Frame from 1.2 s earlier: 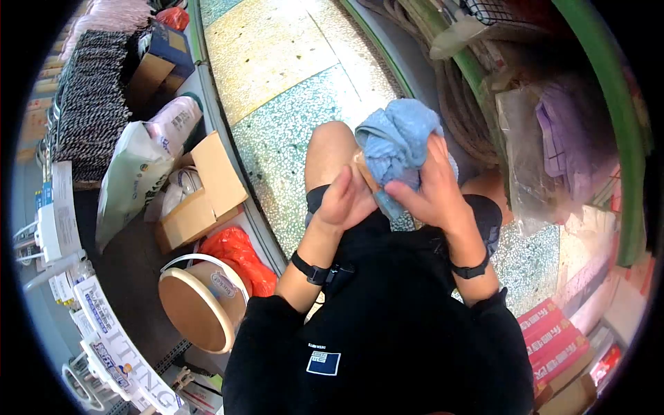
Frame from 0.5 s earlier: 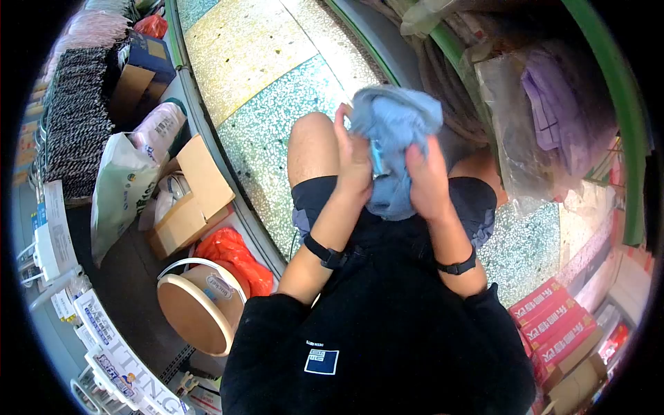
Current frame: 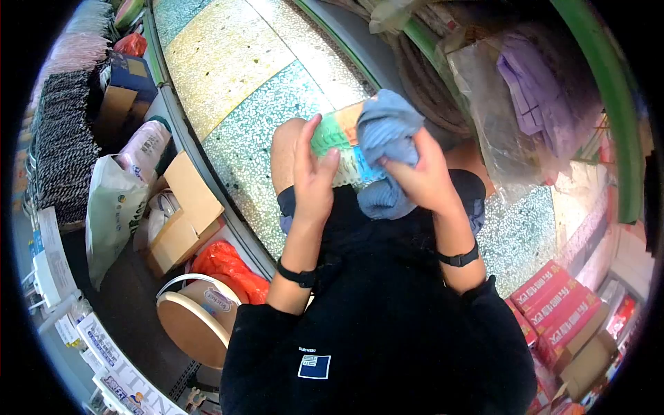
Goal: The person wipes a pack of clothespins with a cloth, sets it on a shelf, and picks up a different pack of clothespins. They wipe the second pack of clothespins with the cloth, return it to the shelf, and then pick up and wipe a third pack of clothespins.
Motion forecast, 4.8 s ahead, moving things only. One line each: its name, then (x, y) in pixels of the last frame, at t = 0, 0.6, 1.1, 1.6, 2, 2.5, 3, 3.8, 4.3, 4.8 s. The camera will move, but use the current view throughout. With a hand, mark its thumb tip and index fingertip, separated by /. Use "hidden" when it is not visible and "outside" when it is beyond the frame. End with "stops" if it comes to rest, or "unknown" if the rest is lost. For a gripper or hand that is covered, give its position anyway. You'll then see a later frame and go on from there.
blue cloth: (388, 140) (400, 123) (373, 104) (320, 164) (400, 123) (421, 126) (376, 141) (418, 128) (416, 128) (442, 122)
pack of multicolored clothespins: (344, 145) (328, 148) (330, 162) (374, 140) (318, 158) (349, 155) (339, 143) (339, 162) (369, 160) (390, 143)
left hand: (337, 148)/(311, 113) (263, 156)/(318, 104) (291, 173)/(338, 101) (319, 153)/(332, 121) (253, 153)/(297, 115) (327, 160)/(332, 124) (331, 141)/(349, 119) (326, 167)/(334, 133) (350, 155)/(358, 147) (352, 176)/(358, 181)
right hand: (386, 155)/(388, 120) (393, 141)/(400, 120) (363, 140)/(362, 115) (340, 200)/(322, 159) (402, 136)/(400, 125) (442, 133)/(427, 116) (359, 192)/(356, 161) (436, 121)/(423, 111) (396, 147)/(398, 129) (423, 134)/(424, 119)

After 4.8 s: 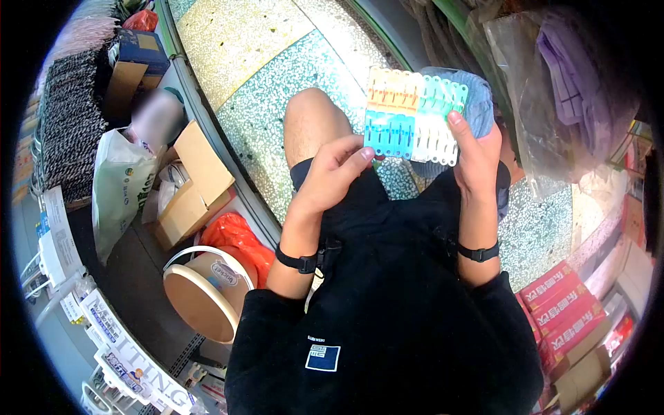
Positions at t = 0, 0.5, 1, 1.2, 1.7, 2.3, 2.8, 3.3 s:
left hand: (371, 149)/(378, 156) (378, 158)/(384, 160) (374, 156)/(373, 161) (373, 155)/(371, 162) (372, 153)/(371, 164) (366, 149)/(362, 158) (363, 146)/(366, 139) (376, 149)/(368, 132)

